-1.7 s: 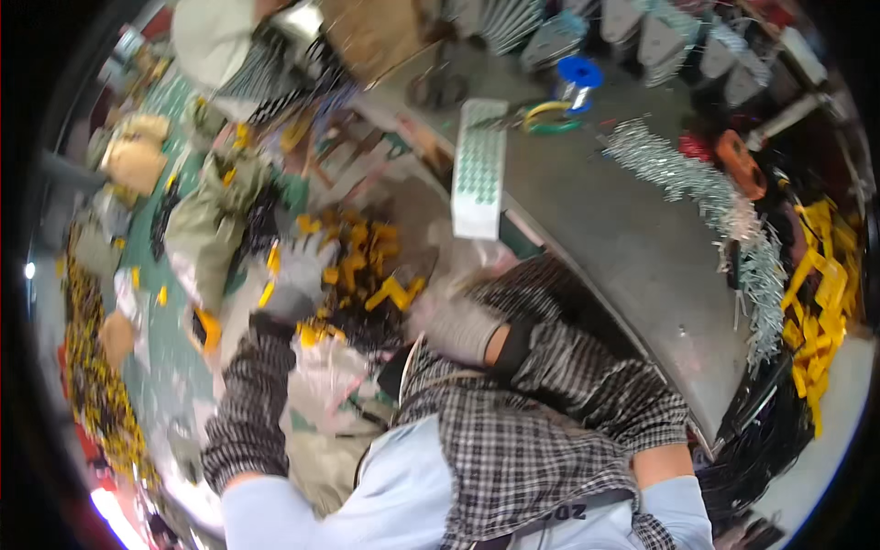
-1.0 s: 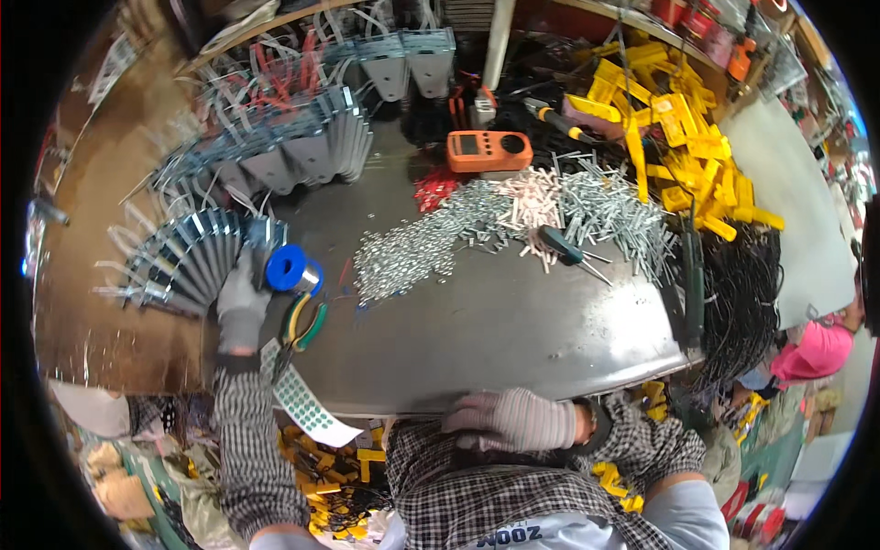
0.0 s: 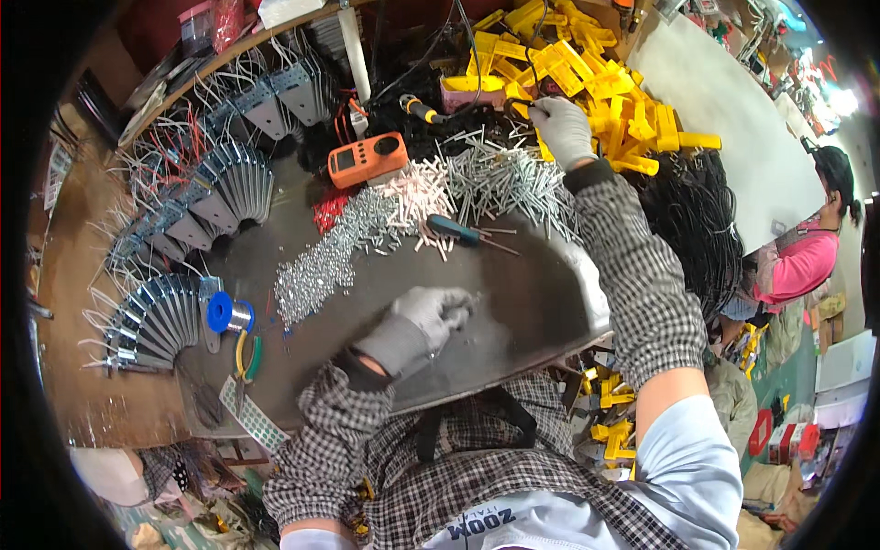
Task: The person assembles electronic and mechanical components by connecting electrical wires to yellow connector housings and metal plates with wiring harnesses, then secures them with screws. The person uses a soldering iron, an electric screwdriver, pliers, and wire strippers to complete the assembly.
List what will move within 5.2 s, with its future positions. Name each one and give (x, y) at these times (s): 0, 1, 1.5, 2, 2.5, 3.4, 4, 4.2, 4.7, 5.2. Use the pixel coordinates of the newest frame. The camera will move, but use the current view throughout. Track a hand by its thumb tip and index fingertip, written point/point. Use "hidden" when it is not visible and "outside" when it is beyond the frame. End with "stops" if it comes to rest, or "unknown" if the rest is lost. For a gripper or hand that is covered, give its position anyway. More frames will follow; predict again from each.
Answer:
perforated metal plate with white wires: (443, 338) (417, 335) (409, 326) (420, 331) stops
yellow T-shaped plastic housing: hidden (527, 110) (527, 110) (527, 110) (531, 119) (478, 220) (442, 294) (440, 296) (433, 292) (413, 270)
long silver screw: hidden hidden hidden hidden hidden hidden (501, 238) (496, 256) (463, 260) (435, 248)
left hand: (466, 314)/(464, 312) (447, 339)/(438, 295) (435, 317)/(414, 261) (489, 189)/(494, 157) (491, 123)/(494, 112) (441, 241)/(428, 234) (413, 329)/(391, 301) (390, 333)/(389, 292) (405, 329)/(383, 305) (410, 315)/(382, 295)
right hand: (528, 118)/(535, 115) (486, 312)/(470, 285) (567, 222)/(573, 220) (592, 242)/(593, 236) (565, 254)/(576, 255) (570, 251)/(571, 241) (493, 255)/(492, 253) (493, 260)/(491, 252) (477, 259)/(476, 249) (469, 269)/(458, 249)

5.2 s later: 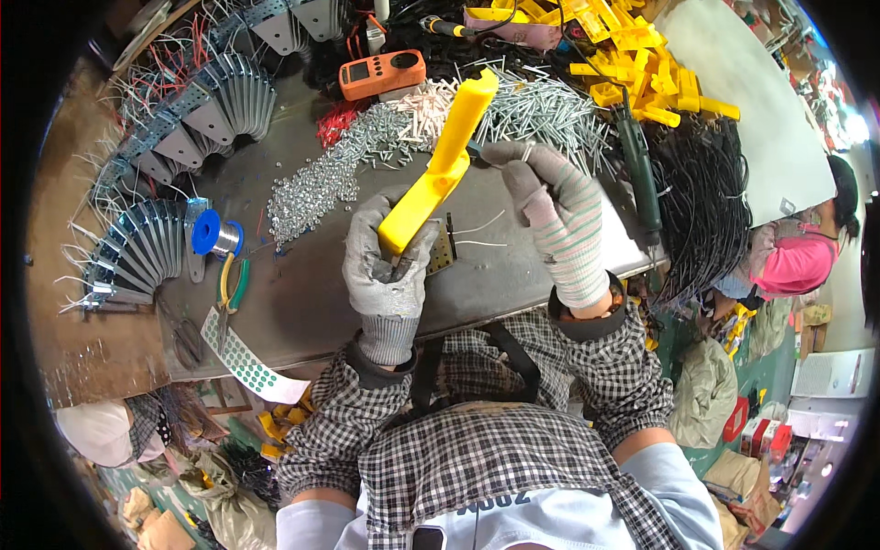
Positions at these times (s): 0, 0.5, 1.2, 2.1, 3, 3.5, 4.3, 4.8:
perforated metal plate with white wires: (439, 247) (439, 247) (437, 273) (443, 279) (361, 288) (426, 268) (409, 283) (417, 286)
yellow T-shaped plastic housing: (441, 170) (444, 180) (477, 241) (476, 238) (459, 259) (458, 250) (452, 254) (452, 256)
dark green electric screwdriver: (641, 170) (641, 170) (641, 170) (641, 170) (595, 193) (582, 197) (574, 200) (577, 203)
long silver screw: (467, 151) (448, 173) hidden hidden hidden hidden hidden hidden
left hand: (429, 227)/(400, 201) (418, 217)/(395, 189) (466, 291)/(444, 232) (471, 280)/(455, 212) (451, 288)/(470, 222) (439, 265)/(440, 205) (397, 269)/(395, 258) (407, 270)/(408, 256)
right hand: (503, 177)/(492, 156) (490, 178)/(499, 156) (518, 258)/(501, 222) (513, 259)/(508, 240) (627, 153)/(605, 155) (613, 158)/(589, 162) (602, 163)/(582, 168) (607, 165)/(588, 172)

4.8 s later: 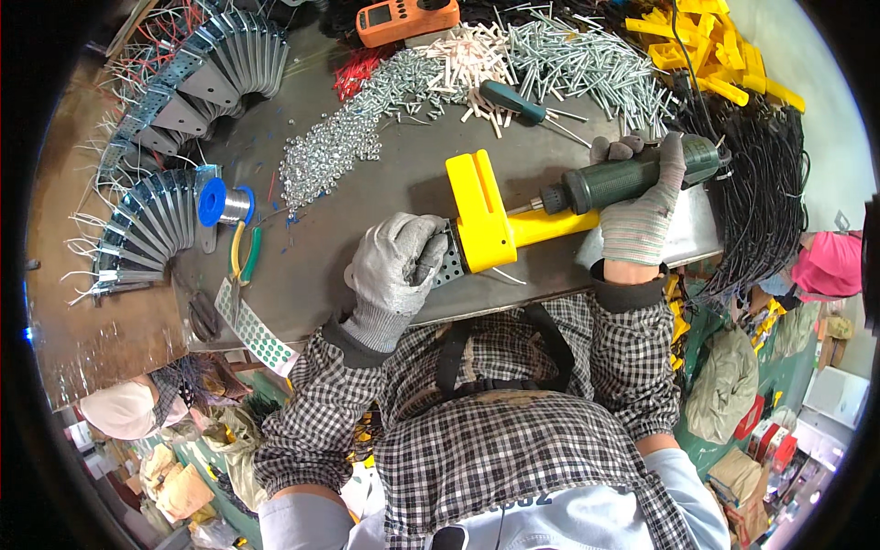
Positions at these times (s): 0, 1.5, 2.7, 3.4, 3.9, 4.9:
perforated metal plate with white wires: (445, 257) (440, 248) (411, 251) (409, 240) stops
dark green electric screwdriver: (633, 176) (631, 175) (660, 186) (643, 209) stops
left hand: (434, 241)/(435, 225) (458, 256)/(444, 224) (368, 160)/(372, 154) (434, 267)/(433, 263) (437, 266)/(435, 262) (436, 265)/(428, 264)
right hand: (672, 139)/(649, 142) (678, 139)/(651, 141) (702, 154)/(673, 146) (686, 177)/(659, 174) (685, 177)/(659, 174) (686, 173)/(654, 162)

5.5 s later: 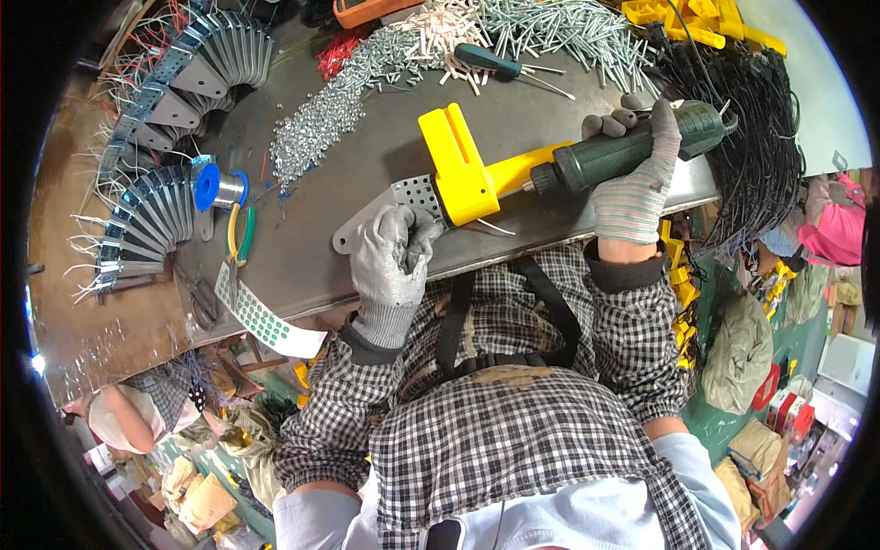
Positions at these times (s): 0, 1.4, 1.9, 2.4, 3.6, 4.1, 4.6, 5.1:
perforated metal plate with white wires: (396, 205) (391, 210) (385, 210) (407, 205) (406, 179) (383, 180) stops
yellow T-shaped plastic housing: (469, 177) (470, 179) (467, 179) (478, 190) (471, 167) (458, 160) stops
dark green electric screwdriver: (626, 151) (625, 159) (639, 153) (614, 49) (624, 54) stops
black power cord: hidden hidden hidden hidden (718, 79) (659, 133) (623, 118) (619, 101)
left hand: (422, 228)/(417, 224) (446, 229)/(434, 219) (438, 233)/(431, 219) (396, 216)/(397, 178) (430, 190)/(400, 118) (642, 245)/(627, 236) (444, 108)/(461, 92) (426, 97)/(434, 85)
right hand: (667, 109)/(635, 103) (662, 118)/(639, 120) (686, 126)/(654, 105) (622, 70)/(641, 51) (723, 84)/(725, 90) (652, 81)/(626, 64) (543, 224)/(540, 209) (528, 152)/(520, 160)

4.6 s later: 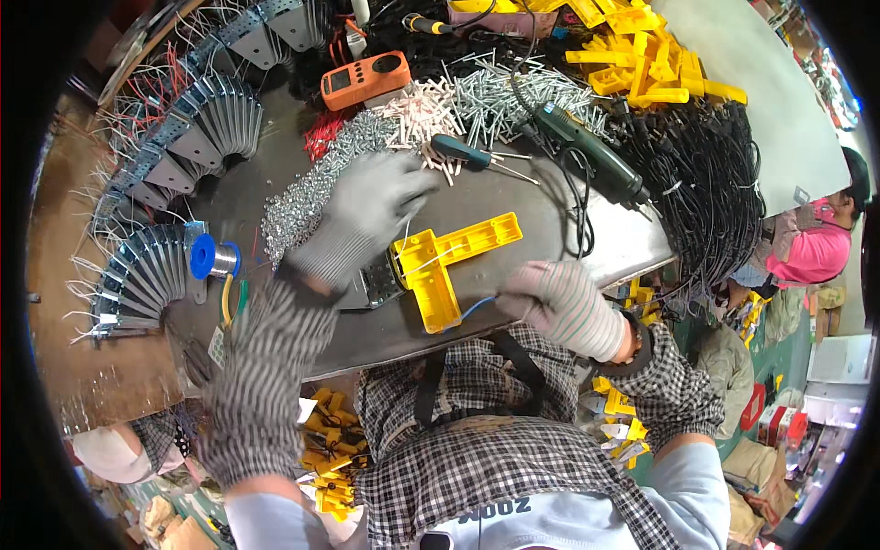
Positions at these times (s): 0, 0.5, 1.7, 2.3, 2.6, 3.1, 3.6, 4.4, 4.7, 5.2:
black power cord: (577, 206) (573, 194) (561, 212) (561, 217) (561, 215) (569, 170) (560, 174) (562, 204) (565, 204) (564, 211)
white insulating sleeve: hidden (412, 187) (416, 264) (452, 228) (471, 210) (501, 182) (471, 189) (471, 234) (483, 222) (449, 249)
left hand: (418, 199)/(434, 184) (403, 195)/(410, 183) (409, 270)/(409, 258) (407, 275)/(406, 259) (412, 298)/(416, 279) (414, 159)/(409, 154) (367, 228)/(384, 218) (410, 244)/(414, 228) (414, 250)/(418, 233) (425, 266)/(424, 243)
right hand: (507, 307)/(504, 293) (492, 248)/(485, 252) (444, 269)/(449, 261) (434, 294)/(432, 253) (443, 321)/(435, 257) (503, 223)/(502, 226) (485, 222)/(486, 221) (478, 251)/(488, 238) (477, 252)/(491, 238) (458, 266)/(468, 247)

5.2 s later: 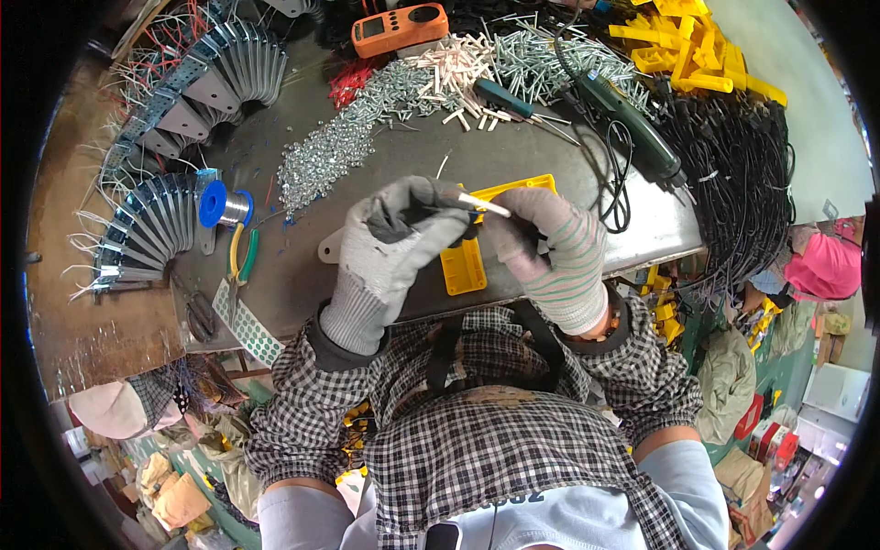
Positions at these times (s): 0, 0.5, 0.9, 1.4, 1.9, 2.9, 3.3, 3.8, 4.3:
black power cord: (613, 179) (609, 181) (607, 174) (605, 165) (606, 154) (616, 158) (597, 134) (603, 143) (606, 158)
white insulating sleeve: (485, 205) (443, 191) (488, 210) (487, 206) hidden hidden hidden hidden hidden
short red wire lead: hidden hidden hidden hidden (423, 121) (513, 181) (565, 166) (565, 180) (525, 206)
left hand: (458, 221)/(458, 197) (452, 201)/(463, 191) (458, 253)/(454, 220) (337, 108)/(325, 104) (399, 155)/(405, 162) (467, 206)/(500, 212) (480, 228)/(502, 238) (490, 233)/(504, 235) (512, 254)/(506, 237)
right hand: (494, 224)/(506, 205) (504, 235)/(504, 219) (513, 238)/(505, 217) (516, 219)/(517, 211) (474, 147)/(467, 144) (516, 202)/(504, 174) (542, 197)/(533, 169) (554, 199)/(548, 183) (518, 235)/(510, 216)

